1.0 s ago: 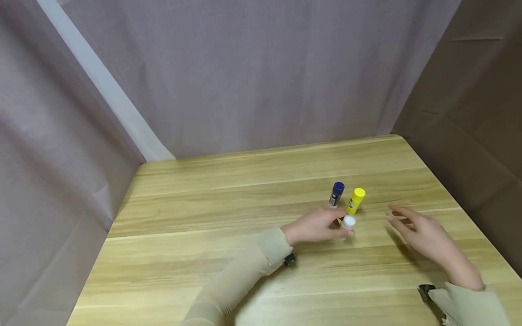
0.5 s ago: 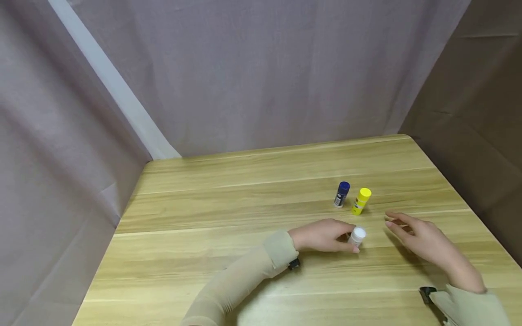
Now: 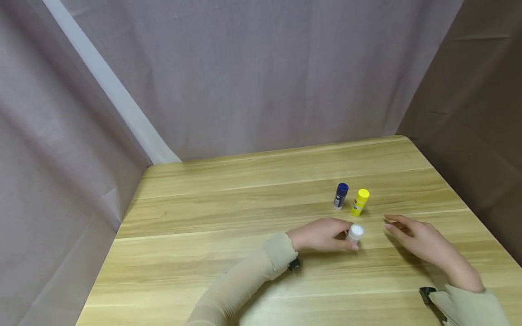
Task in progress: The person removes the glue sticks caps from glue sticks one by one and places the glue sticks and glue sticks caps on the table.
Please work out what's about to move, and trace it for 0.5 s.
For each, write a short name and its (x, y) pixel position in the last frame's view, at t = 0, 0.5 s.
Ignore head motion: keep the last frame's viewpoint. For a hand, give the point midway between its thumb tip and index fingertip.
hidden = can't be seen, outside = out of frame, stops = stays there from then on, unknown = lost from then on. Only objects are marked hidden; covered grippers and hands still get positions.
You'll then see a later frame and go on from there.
white glue stick: (354, 237) (322, 201)
clear glue stick cap: (356, 231) (322, 194)
left hand: (365, 242) (335, 208)

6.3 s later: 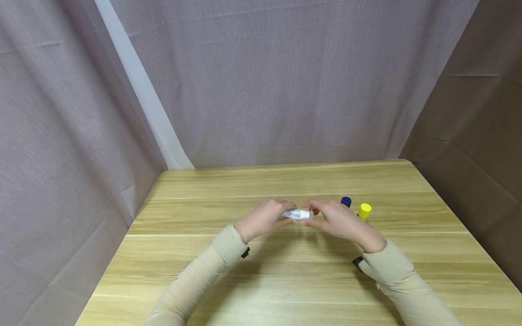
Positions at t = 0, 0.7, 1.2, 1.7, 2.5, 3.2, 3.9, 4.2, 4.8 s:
white glue stick: (295, 215) (295, 217) (293, 219) (290, 222) (273, 220) (266, 220) (255, 215) (252, 211) (216, 215)
clear glue stick cap: (308, 215) (307, 218) (305, 220) (308, 224) (341, 232) (375, 241) (380, 245) stops
left hand: (303, 218) (302, 220) (300, 223) (298, 225) (282, 227) (276, 228) (264, 223) (260, 219) (231, 222)
right hand: (310, 215) (309, 221) (307, 223) (310, 227) (342, 234) (376, 242) (383, 247) (380, 247) (376, 240)

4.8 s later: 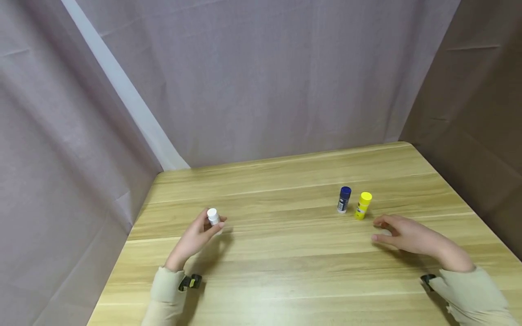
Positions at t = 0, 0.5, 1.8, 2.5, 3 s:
white glue stick: (214, 219) (212, 232) stops
left hand: (231, 222) (229, 232) (224, 218) (274, 208) (327, 200)
right hand: (380, 230) (386, 231) (390, 231) (394, 234) (400, 236)

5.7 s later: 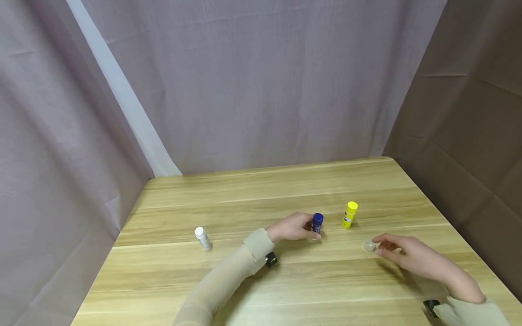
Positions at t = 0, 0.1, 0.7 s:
blue glue stick: (316, 227) (311, 224) (293, 213)
blue glue stick cap: (318, 218) (315, 214) (302, 207)
left hand: (328, 232) (323, 230) (305, 220)
right hand: (380, 246) (378, 241) (368, 229)

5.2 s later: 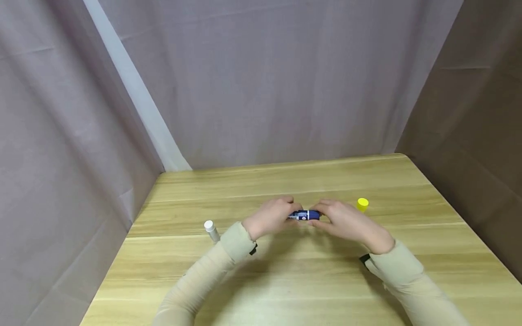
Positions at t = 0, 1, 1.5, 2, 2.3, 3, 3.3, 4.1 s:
blue glue stick: (300, 216) (296, 217) (298, 217) (299, 217) (299, 218) (295, 217) (293, 218) (287, 218)
blue glue stick cap: (314, 215) (309, 217) (312, 217) (313, 217) (314, 217) (322, 214) (338, 207) (386, 202)
left hand: (308, 220) (303, 220) (306, 221) (307, 221) (306, 221) (302, 222) (299, 223) (294, 223)
right hand: (318, 219) (312, 215) (315, 218) (317, 220) (318, 221) (326, 216) (341, 208) (388, 204)

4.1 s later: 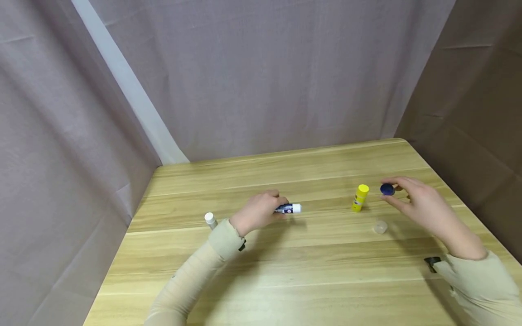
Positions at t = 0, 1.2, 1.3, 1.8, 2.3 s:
blue glue stick cap: (387, 189) (396, 218) (396, 220) stops
right hand: (390, 191) (396, 218) (397, 221) (393, 223) (391, 222)

